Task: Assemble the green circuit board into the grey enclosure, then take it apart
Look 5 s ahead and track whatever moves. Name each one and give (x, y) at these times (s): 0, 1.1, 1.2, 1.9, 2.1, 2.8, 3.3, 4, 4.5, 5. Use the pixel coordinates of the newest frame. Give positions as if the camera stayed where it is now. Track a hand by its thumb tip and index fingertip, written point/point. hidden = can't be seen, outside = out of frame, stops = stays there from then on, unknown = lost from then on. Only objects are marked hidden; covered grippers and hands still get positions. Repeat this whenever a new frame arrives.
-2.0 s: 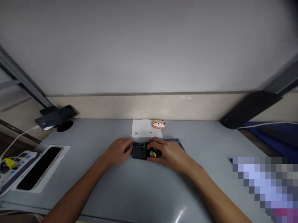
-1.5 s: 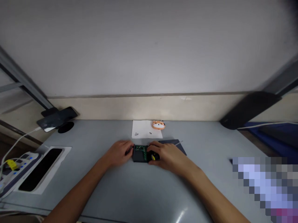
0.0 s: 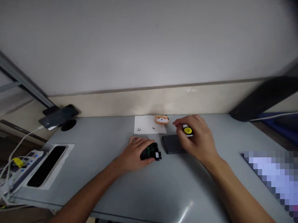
black and yellow screwdriver: (186, 131) (171, 129) (172, 130) (171, 131) (171, 131) (176, 137) (173, 140) (170, 144) (174, 137) (173, 136)
left hand: (154, 160)/(156, 144) (151, 162)/(156, 145) (152, 161)/(155, 145) (152, 161)/(155, 145) (152, 161)/(155, 145) (144, 146)/(146, 143) (143, 145)/(144, 145) (150, 152)/(148, 152) (154, 158)/(153, 144) (152, 159)/(155, 145)
right hand: (178, 128)/(174, 127) (165, 129)/(163, 127) (165, 129)/(163, 127) (166, 130)/(163, 128) (165, 130)/(163, 128) (168, 133)/(166, 139) (165, 135)/(163, 141) (162, 143)/(164, 142) (168, 134)/(169, 136) (167, 132)/(168, 133)

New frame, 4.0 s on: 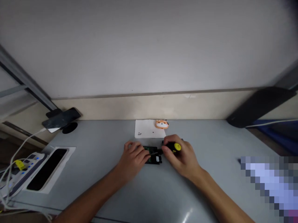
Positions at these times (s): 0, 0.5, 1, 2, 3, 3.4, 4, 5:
black and yellow screwdriver: (170, 147) (174, 141) (173, 140) (173, 140) (172, 141) (172, 140) (173, 141) (170, 140)
left hand: (151, 155)/(148, 156) (155, 162)/(154, 148) (152, 162)/(155, 149) (151, 158)/(151, 154) (151, 155)/(151, 156) (150, 154)/(151, 155) (150, 154)/(151, 145) (154, 162)/(154, 146)
right hand: (162, 147)/(164, 146) (168, 138)/(169, 140) (167, 135)/(168, 137) (176, 130)/(173, 136) (174, 132)/(172, 137) (174, 130)/(172, 136) (172, 133)/(171, 137) (164, 136)/(166, 137)

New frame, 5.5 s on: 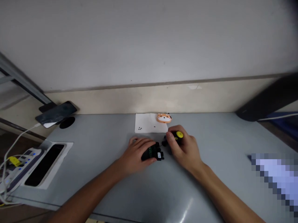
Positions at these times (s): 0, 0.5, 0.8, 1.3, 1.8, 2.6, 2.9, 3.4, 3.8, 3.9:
left hand: (155, 159)/(157, 144) (155, 159)/(157, 144) (155, 158)/(157, 145) (156, 159)/(158, 144) (155, 158)/(157, 145) (155, 158)/(156, 151) stops
right hand: (166, 134)/(168, 134) (165, 135)/(166, 135) (165, 134)/(167, 134) (164, 138)/(167, 139) (164, 132)/(167, 134) (165, 131)/(165, 131) (182, 124)/(165, 132) (175, 128)/(171, 134) (175, 130)/(170, 138) (174, 132)/(172, 138)

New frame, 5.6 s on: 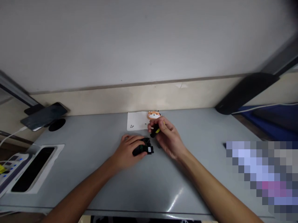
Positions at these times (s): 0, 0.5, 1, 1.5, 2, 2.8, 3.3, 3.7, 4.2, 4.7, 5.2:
right hand: (160, 121)/(159, 125) (160, 121)/(159, 127) (162, 117)/(155, 123) (162, 117)/(154, 124) (161, 120)/(152, 128) (160, 120)/(160, 126) (159, 121)/(153, 125) (160, 120)/(157, 128) (158, 123)/(161, 129) (159, 122)/(160, 128) (160, 124)/(158, 127)

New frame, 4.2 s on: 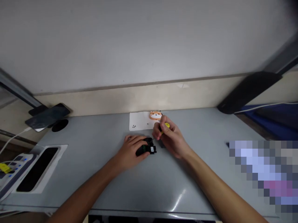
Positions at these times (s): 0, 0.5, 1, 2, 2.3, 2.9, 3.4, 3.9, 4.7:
right hand: (161, 123)/(164, 129) (161, 122)/(163, 127) (162, 123)/(161, 126) (163, 122)/(161, 128) (169, 114)/(163, 123) (168, 117)/(161, 126) (159, 121)/(160, 126) (166, 119)/(166, 127) (167, 118)/(156, 125)

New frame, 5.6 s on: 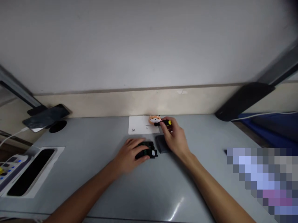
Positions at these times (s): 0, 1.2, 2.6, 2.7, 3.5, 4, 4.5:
black and yellow screwdriver: (163, 123) (161, 127) (156, 131) (156, 131) (155, 131) (149, 126) (147, 125)
left hand: (148, 156)/(150, 149) (134, 138)/(136, 139) (134, 141)/(136, 143) (134, 141)/(136, 143) (135, 142)/(137, 145) stops
right hand: (161, 123)/(162, 120) (164, 121)/(162, 125) (156, 127)/(156, 127) (156, 126)/(156, 128) (155, 127)/(155, 128) (144, 122)/(147, 125) (153, 116)/(142, 119)

